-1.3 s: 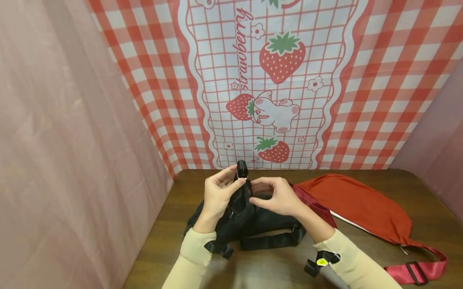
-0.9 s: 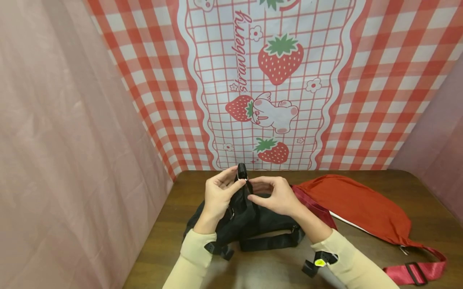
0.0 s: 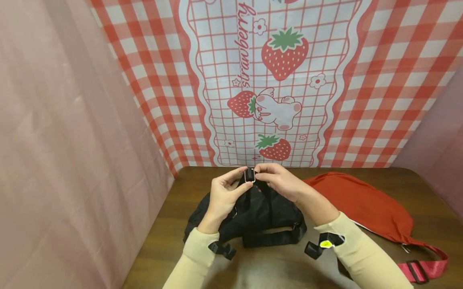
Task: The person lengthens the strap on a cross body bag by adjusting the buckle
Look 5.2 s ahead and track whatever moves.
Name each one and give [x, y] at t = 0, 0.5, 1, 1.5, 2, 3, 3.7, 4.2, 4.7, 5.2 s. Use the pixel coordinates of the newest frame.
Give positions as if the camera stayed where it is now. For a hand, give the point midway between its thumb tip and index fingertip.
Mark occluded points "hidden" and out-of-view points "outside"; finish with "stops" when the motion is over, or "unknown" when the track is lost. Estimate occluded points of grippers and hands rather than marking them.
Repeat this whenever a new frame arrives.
black crossbody bag: [250, 214] [248, 211] [238, 211] [237, 208] [239, 208] [220, 214] stops
red crossbody bag: [360, 204] [360, 204] [360, 204] [360, 204] [360, 204] [365, 219] [322, 209] [309, 207] [305, 209] [317, 216]
left hand: [254, 175] [241, 205] [195, 190] [193, 204] [205, 223] [292, 193] [249, 173] [241, 177] [244, 203] [313, 198]
right hand: [258, 178] [274, 166] [302, 186] [305, 197] [301, 213] [309, 193] [375, 211] [381, 186] [369, 192] [335, 194]

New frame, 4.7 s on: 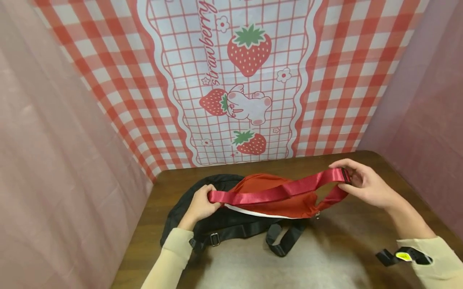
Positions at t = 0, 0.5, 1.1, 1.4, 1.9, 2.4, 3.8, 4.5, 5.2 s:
red crossbody bag: [271, 198] [277, 203] [282, 209] [280, 209] [277, 208] [274, 208] stops
left hand: [224, 200] [286, 188] [294, 179] [294, 179] [293, 179] [295, 181] [300, 183] stops
right hand: [336, 178] [305, 182] [303, 179] [300, 178] [303, 178] [303, 181] [305, 181] [304, 174] [304, 169]

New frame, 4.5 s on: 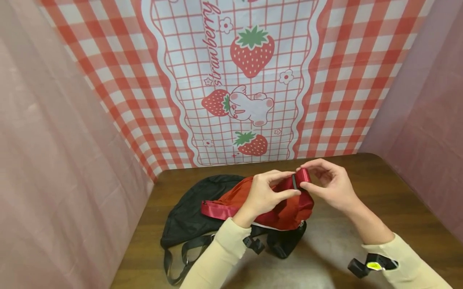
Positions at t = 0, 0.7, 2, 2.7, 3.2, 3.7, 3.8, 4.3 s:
left hand: [300, 182] [301, 181] [299, 180] [296, 175] [291, 172] stops
right hand: [306, 176] [305, 171] [301, 171] [301, 182] [298, 183] stops

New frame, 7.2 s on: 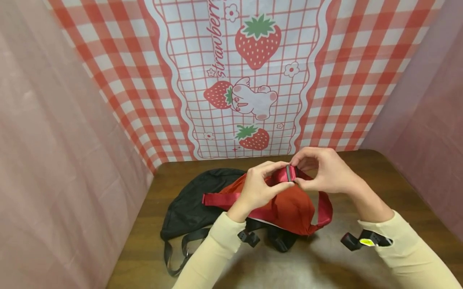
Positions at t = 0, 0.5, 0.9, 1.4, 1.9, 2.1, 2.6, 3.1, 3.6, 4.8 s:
left hand: [294, 173] [293, 172] [294, 172] [294, 171] [293, 170] [293, 169] [293, 170] [288, 166] [287, 165] [284, 164]
right hand: [297, 173] [295, 173] [299, 171] [297, 165] [294, 161] [298, 154] [298, 155] [295, 173] [292, 174] [292, 179]

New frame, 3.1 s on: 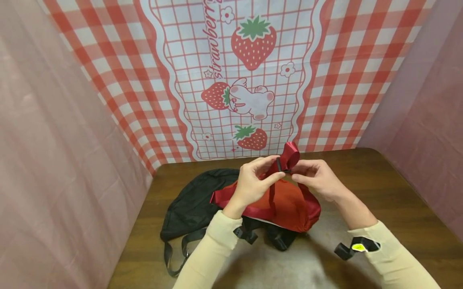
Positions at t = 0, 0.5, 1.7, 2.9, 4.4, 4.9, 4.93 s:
right hand: [292, 172] [289, 173] [289, 178] [290, 172] [293, 158] [297, 151] [298, 150]

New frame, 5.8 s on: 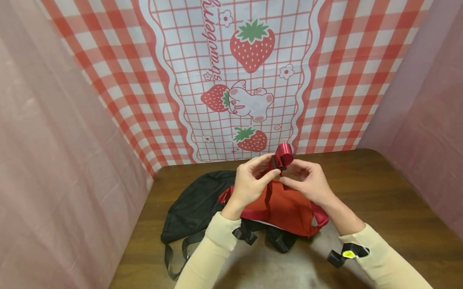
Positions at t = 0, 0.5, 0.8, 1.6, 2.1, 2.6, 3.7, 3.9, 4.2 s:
left hand: [281, 163] [281, 163] [282, 163] [281, 165] [284, 168] [283, 167] [288, 169] [283, 167] [280, 163]
right hand: [284, 171] [286, 175] [286, 174] [288, 173] [287, 169] [292, 158] [296, 147] [292, 157] [284, 174]

